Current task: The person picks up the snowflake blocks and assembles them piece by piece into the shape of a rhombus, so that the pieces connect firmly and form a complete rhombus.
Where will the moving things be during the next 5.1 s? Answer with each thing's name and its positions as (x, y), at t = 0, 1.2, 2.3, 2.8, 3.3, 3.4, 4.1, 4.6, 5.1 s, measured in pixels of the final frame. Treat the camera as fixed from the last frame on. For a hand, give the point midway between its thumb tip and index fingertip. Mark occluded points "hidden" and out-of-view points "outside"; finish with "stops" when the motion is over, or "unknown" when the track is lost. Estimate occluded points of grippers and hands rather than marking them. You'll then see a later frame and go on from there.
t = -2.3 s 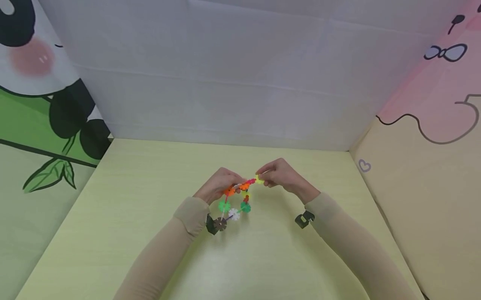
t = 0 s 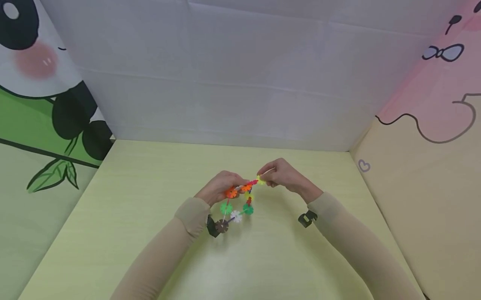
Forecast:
left hand: (242, 184) (242, 183) (245, 180) (241, 179) (240, 176) (239, 176) (236, 174) stops
right hand: (253, 177) (252, 178) (245, 176) (247, 174) (237, 187) stops

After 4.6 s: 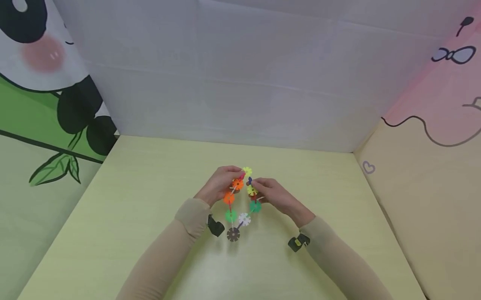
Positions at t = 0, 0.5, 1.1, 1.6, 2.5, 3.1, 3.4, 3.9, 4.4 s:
multicolored snowflake block assembly: (242, 204) (242, 205) (243, 206) (242, 207) (245, 210) (249, 211) (248, 212) (251, 210) (249, 218)
left hand: (238, 172) (239, 173) (241, 171) (240, 173) (241, 179) (241, 179) (242, 179) (242, 180) (240, 190)
right hand: (243, 185) (242, 185) (242, 186) (241, 185) (244, 188) (243, 187) (244, 187) (245, 187) (246, 199)

